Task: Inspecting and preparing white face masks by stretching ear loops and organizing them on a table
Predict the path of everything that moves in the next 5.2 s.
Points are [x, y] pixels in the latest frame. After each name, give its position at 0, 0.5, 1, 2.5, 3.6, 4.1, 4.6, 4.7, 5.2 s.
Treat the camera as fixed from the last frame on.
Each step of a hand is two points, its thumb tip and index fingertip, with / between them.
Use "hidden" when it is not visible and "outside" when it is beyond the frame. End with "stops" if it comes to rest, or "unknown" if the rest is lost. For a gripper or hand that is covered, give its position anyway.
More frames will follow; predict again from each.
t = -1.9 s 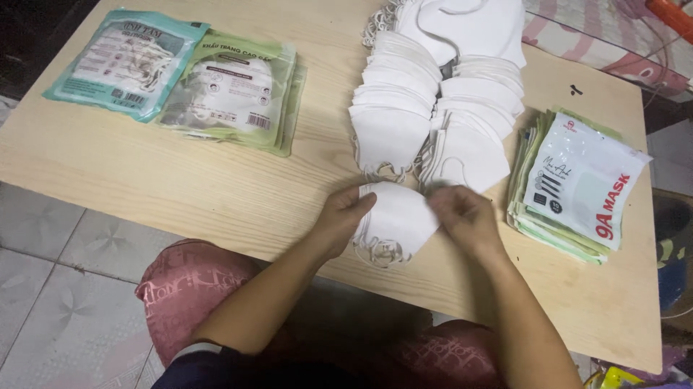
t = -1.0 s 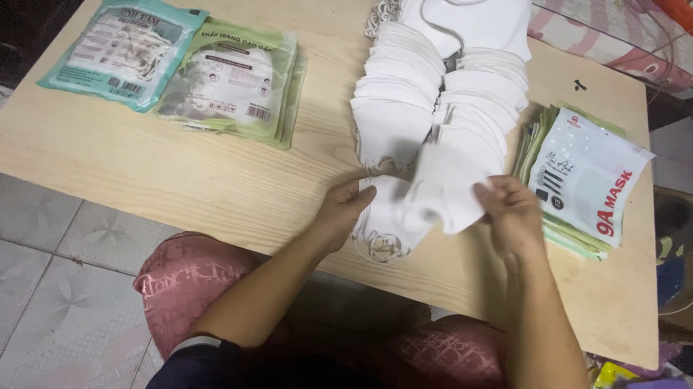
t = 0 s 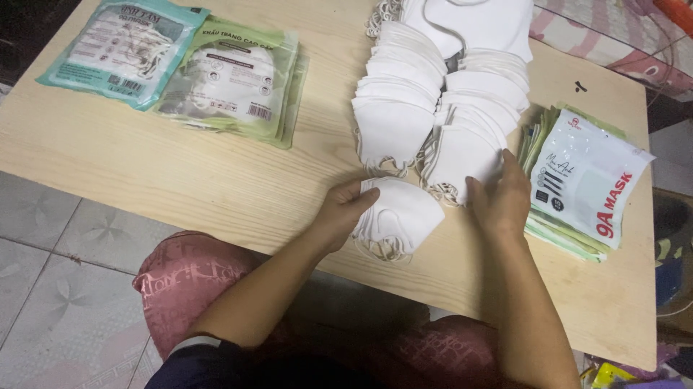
white face mask: [462, 159] [459, 162] [456, 165] [407, 211] [404, 214] hidden hidden hidden hidden
white face mask: hidden hidden hidden [457, 160] [457, 160] [457, 160] [454, 165] [454, 165] [408, 210]
left hand: [381, 186]/[387, 184] [379, 185]/[384, 185] [379, 185]/[385, 187] [377, 188]/[383, 185] [388, 196]/[387, 186] [380, 194]/[382, 186] [374, 197]/[374, 162] [376, 198]/[387, 176] [383, 193]/[387, 191]
right hand: [472, 181]/[506, 153] [492, 172]/[503, 164] [477, 174]/[493, 159] [425, 199]/[430, 194] [424, 199]/[425, 195] [430, 191]/[432, 189] [475, 181]/[497, 161] [481, 174]/[491, 171] [433, 194]/[438, 192]

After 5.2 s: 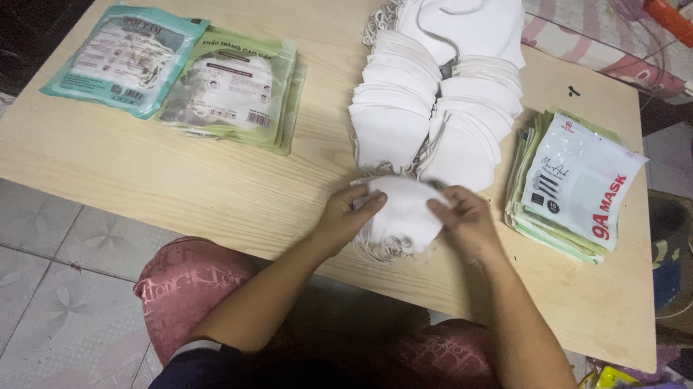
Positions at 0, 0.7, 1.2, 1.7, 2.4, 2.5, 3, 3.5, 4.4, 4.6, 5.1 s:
small stack of white face masks: [390, 221] [390, 224] [390, 225] [388, 228] [391, 236] [390, 234] [409, 220] [400, 212] stops
bunch of white face masks: [390, 130] [383, 129] [379, 114] [451, 201] [464, 179] [465, 177] [464, 165] stops
white face mask: hidden hidden hidden hidden hidden hidden [452, 179] [483, 208] [406, 215] [403, 216] hidden
left hand: [380, 196]/[384, 193] [376, 191]/[384, 192] [378, 194]/[386, 197] [383, 197]/[385, 200] [377, 212]/[377, 208] [375, 210]/[377, 206] [394, 194]/[397, 194] [388, 182]/[374, 201] [388, 177]/[399, 196] [392, 180]/[400, 200] [388, 180]/[381, 198]
right hand: [430, 196]/[434, 193] [387, 136]/[398, 80] [384, 122]/[401, 93] [454, 203]/[467, 163] [452, 187]/[469, 160] [450, 187]/[468, 163] [457, 182]/[462, 171] [514, 190]/[526, 189] [420, 196]/[424, 196] [416, 198]/[419, 197] [452, 192]/[471, 172]

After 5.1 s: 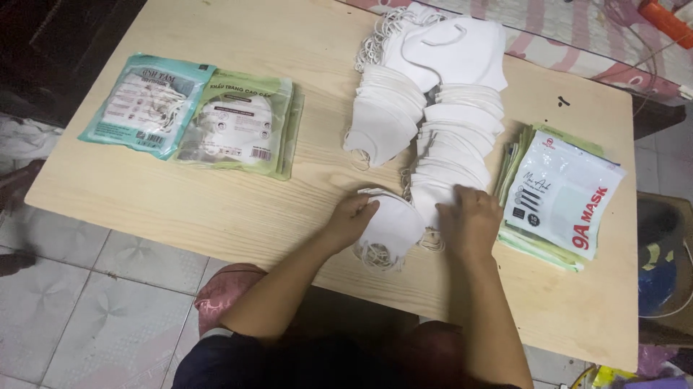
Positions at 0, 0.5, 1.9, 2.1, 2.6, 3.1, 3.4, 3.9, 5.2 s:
white face mask: [435, 202] [468, 214] hidden hidden hidden hidden hidden hidden hidden
white face mask: hidden hidden [436, 200] [436, 199] [472, 199] [405, 231] [397, 234] hidden hidden
white face mask: hidden hidden hidden hidden hidden hidden hidden [436, 197] [402, 232]
left hand: [379, 198]/[374, 215] [370, 196]/[378, 206] [376, 202]/[386, 206] [376, 202]/[386, 205] [373, 202]/[382, 209] [378, 207]/[387, 212] [379, 209]/[387, 211] [376, 205]/[386, 206] [375, 199]/[387, 204]
right hand: [441, 206]/[458, 188] [480, 210]/[494, 209] [447, 203]/[456, 193] [450, 202]/[453, 202] [493, 201]/[499, 201] [417, 217]/[422, 217] [412, 217]/[417, 217] [445, 203]/[459, 188] [415, 220]/[419, 214]

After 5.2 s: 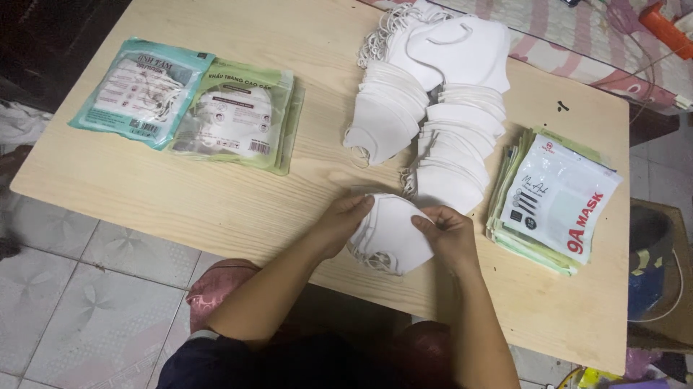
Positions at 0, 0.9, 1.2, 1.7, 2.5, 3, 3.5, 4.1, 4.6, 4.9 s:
white face mask: hidden hidden hidden [441, 191] [462, 205] [401, 232] hidden hidden hidden hidden
left hand: [375, 198]/[387, 203] [376, 201]/[385, 205] [378, 207]/[384, 207] [379, 206]/[383, 204] [377, 206]/[383, 203] [382, 212]/[389, 206] [377, 209]/[381, 207] stops
right hand: [414, 220]/[418, 215] [416, 214]/[417, 211] [438, 201]/[441, 199] [452, 202]/[471, 185] [475, 212]/[490, 205] [410, 224]/[416, 225] [450, 200]/[472, 178] [453, 205]/[470, 186] [463, 201]/[472, 200] [471, 201]/[483, 203]

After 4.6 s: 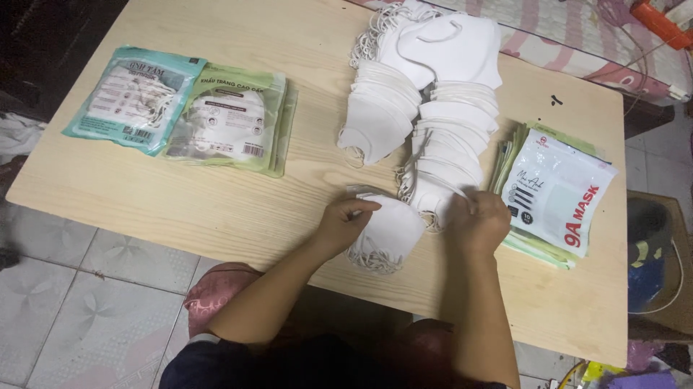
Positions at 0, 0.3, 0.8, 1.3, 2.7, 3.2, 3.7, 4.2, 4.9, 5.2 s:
small stack of white face masks: [388, 230] [387, 229] [375, 229] [383, 229] [356, 186] [345, 181] [339, 179] [371, 215] [380, 229] [384, 232]
bundle of white face masks with ear loops: hidden hidden hidden hidden [383, 237] [400, 237] [435, 229] [464, 210] [473, 204] [473, 204]
white face mask: [441, 192] [446, 195] [417, 224] [399, 221] hidden hidden hidden hidden hidden hidden
white face mask: hidden hidden hidden hidden hidden hidden hidden [439, 206] [395, 235] [388, 235]
left hand: [367, 211]/[377, 205] [370, 212]/[379, 204] [364, 193]/[377, 199] [369, 199]/[377, 209] [323, 164]/[335, 155] [312, 166]/[319, 157] [306, 163]/[313, 153] [354, 195]/[361, 190] [366, 207]/[376, 210] [367, 210]/[376, 210]
right hand: [459, 198]/[468, 197] [467, 198]/[479, 199] [443, 209]/[452, 202] [431, 211]/[436, 208] [383, 226]/[401, 200] [376, 233]/[395, 188] [411, 227]/[416, 194] [446, 201]/[458, 183] [407, 221]/[412, 215] [398, 221]/[403, 213]

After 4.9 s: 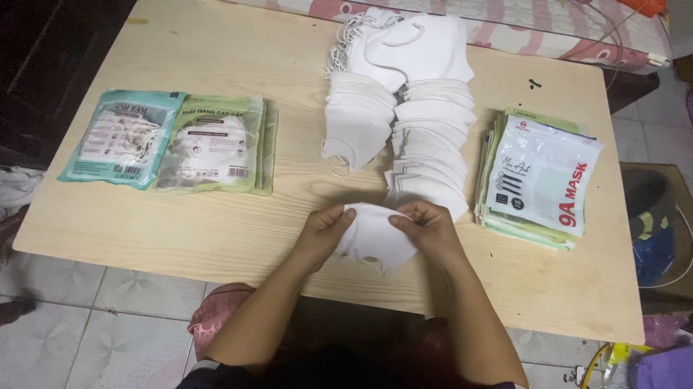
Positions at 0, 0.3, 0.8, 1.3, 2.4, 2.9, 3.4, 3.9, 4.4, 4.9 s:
small stack of white face masks: [368, 232] [372, 235] [364, 226] [357, 218] [364, 228] [356, 219] [365, 237] [365, 233] [370, 240] [376, 243]
white face mask: hidden hidden [421, 206] [414, 225] hidden hidden hidden hidden hidden hidden
white face mask: hidden hidden hidden hidden [419, 206] [426, 220] [384, 240] [381, 231] [384, 243] [382, 243]
left hand: [352, 212]/[362, 214] [354, 215]/[363, 214] [347, 211]/[356, 208] [339, 206]/[347, 202] [345, 212]/[351, 209] [333, 210]/[340, 205] [351, 213]/[361, 212] [352, 215]/[360, 212] [352, 214]/[359, 209] [365, 228]/[368, 211]
right hand: [393, 221]/[398, 215] [385, 222]/[389, 213] [431, 205]/[443, 185] [427, 212]/[436, 204] [432, 202]/[442, 186] [449, 209]/[456, 200] [395, 226]/[395, 213] [399, 217]/[401, 210] [394, 225]/[394, 217] [386, 221]/[387, 215]

